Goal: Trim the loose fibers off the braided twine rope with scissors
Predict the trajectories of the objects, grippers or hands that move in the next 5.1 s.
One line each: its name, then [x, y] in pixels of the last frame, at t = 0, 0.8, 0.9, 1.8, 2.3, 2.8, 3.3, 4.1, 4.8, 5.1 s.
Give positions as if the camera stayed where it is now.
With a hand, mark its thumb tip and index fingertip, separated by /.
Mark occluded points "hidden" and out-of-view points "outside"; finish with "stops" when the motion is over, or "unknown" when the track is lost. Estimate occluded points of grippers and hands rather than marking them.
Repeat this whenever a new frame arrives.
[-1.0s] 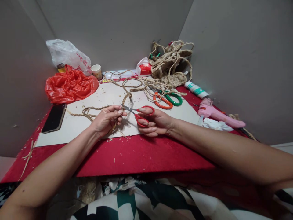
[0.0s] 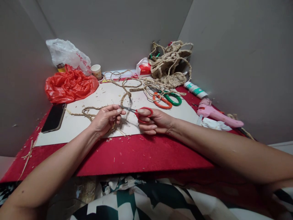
red-handled scissors: [136, 112] [138, 108] [135, 110] [143, 96] [130, 76] [132, 70] [139, 64] [140, 57] [157, 60] [141, 96]
braided twine rope: [122, 103] [120, 102] [120, 102] [127, 108] [121, 102] [119, 101] [122, 100] [119, 95] [118, 96] [118, 97]
left hand: [123, 111]/[120, 110] [121, 110]/[121, 107] [121, 110]/[122, 106] [128, 116]/[127, 113] [118, 110]/[120, 107] [116, 108]/[117, 113] [120, 107]/[119, 116] [113, 107]/[113, 112] [114, 106]/[114, 108] [115, 105]/[117, 107]
right hand: [139, 112]/[149, 121] [140, 107]/[147, 119] [137, 111]/[144, 122] [143, 92]/[139, 104] [136, 61]/[127, 76] [136, 54]/[128, 74] [143, 52]/[133, 68] [148, 37]/[136, 57] [157, 46]/[154, 63] [133, 100]/[144, 106]

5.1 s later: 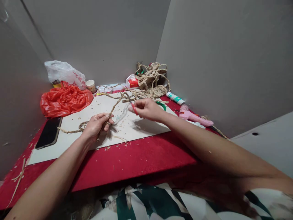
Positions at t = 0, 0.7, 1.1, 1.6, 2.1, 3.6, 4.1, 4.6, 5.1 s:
red-handled scissors: [134, 107] [126, 123] [126, 124] [127, 125] [126, 126] [127, 123] [132, 114] [130, 117] [128, 121]
braided twine rope: [114, 108] [116, 113] [118, 114] stops
left hand: [111, 116]/[113, 117] [114, 118]/[116, 121] [117, 121]/[117, 120] [116, 121]/[118, 123] [116, 121]/[118, 124] [116, 122]/[117, 120] [113, 120]/[115, 118] [117, 118]/[120, 118] [116, 118]/[119, 118]
right hand: [127, 110]/[137, 115] [128, 129]/[132, 124] [128, 128]/[133, 124] [130, 129]/[134, 127] [129, 130]/[134, 127] [129, 127]/[134, 129] [133, 118]/[139, 121] [131, 121]/[140, 124] [131, 126]/[136, 125]

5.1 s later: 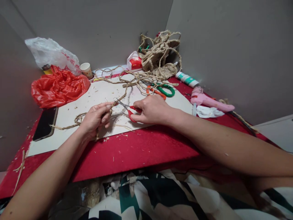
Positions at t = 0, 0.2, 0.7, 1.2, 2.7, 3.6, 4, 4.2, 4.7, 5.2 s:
red-handled scissors: [128, 109] [129, 109] [131, 107] [131, 109] [131, 103] [140, 88] [137, 106] [137, 106] [141, 110] [127, 113]
braided twine rope: [116, 102] [116, 103] [115, 100] [117, 105] [114, 100] [115, 96] [108, 93] [108, 95] [101, 93] [112, 98]
left hand: [113, 107]/[116, 106] [114, 107]/[118, 107] [112, 107]/[115, 103] [115, 113]/[121, 106] [111, 103]/[118, 107] [112, 106]/[115, 104] [108, 104]/[106, 102] [107, 103]/[107, 102] [101, 101]/[100, 100] [112, 108]/[109, 104]
right hand: [131, 115]/[138, 112] [133, 113]/[138, 114] [133, 112]/[142, 113] [134, 114]/[143, 113] [124, 110]/[141, 112] [132, 91]/[149, 99] [130, 113]/[146, 114] [131, 112]/[146, 115] [137, 119]/[151, 119] [127, 109]/[134, 127]

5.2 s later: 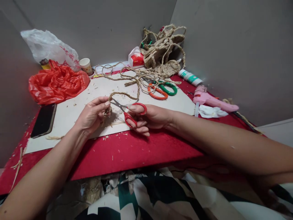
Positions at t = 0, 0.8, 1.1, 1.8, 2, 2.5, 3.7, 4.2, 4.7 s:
red-handled scissors: [127, 112] [126, 108] [124, 109] [128, 105] [126, 107] [125, 107] [124, 109] [124, 112] [124, 109]
right hand: [128, 107]/[134, 126] [126, 104]/[135, 119] [125, 106]/[135, 120] [128, 102]/[138, 118] [128, 101]/[136, 121] [128, 102]/[136, 121] [126, 104]/[135, 122] [125, 110]/[132, 127] [119, 113]/[135, 124]

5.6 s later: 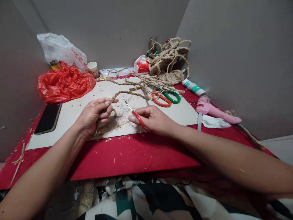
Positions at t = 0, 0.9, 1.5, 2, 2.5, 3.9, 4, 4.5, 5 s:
red-handled scissors: [134, 113] [133, 114] [133, 116] [135, 113] [133, 114] [135, 111] [134, 111] [138, 105] [141, 99]
braided twine rope: [115, 96] [121, 105] [121, 105] [119, 100] [117, 101] [117, 99] [117, 99] [122, 100] [121, 98]
left hand: [112, 104]/[116, 103] [120, 110]/[122, 110] [118, 111]/[120, 110] [117, 108]/[118, 107] [118, 109]/[115, 105] [119, 111]/[116, 103] [118, 110]/[116, 102] [121, 109]/[123, 108] [120, 108]/[119, 106]
right hand: [126, 121]/[145, 124] [135, 120]/[143, 120] [135, 121]/[143, 122] [132, 118]/[145, 123] [131, 116]/[142, 127] [134, 110]/[144, 123] [134, 111]/[145, 123] [131, 109]/[148, 118] [134, 103]/[149, 112]

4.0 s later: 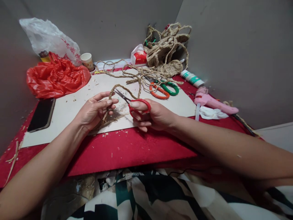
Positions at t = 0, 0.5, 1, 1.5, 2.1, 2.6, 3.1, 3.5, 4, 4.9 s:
red-handled scissors: [130, 104] [134, 98] [137, 91] [134, 103] [133, 102] [133, 102] [132, 103] [131, 103] [130, 107] [126, 108]
left hand: [114, 103]/[111, 96] [116, 102]/[118, 101] [115, 102]/[114, 100] [112, 101]/[113, 94] [112, 102]/[112, 94] [114, 104]/[113, 95] [113, 100]/[112, 96] stops
right hand: [129, 104]/[141, 116] [127, 102]/[144, 111] [130, 95]/[146, 105] [138, 96]/[144, 118] [134, 99]/[144, 114] [135, 96]/[142, 117] [134, 99]/[142, 117] [133, 99]/[142, 117] [132, 103]/[139, 121] [125, 106]/[134, 121]

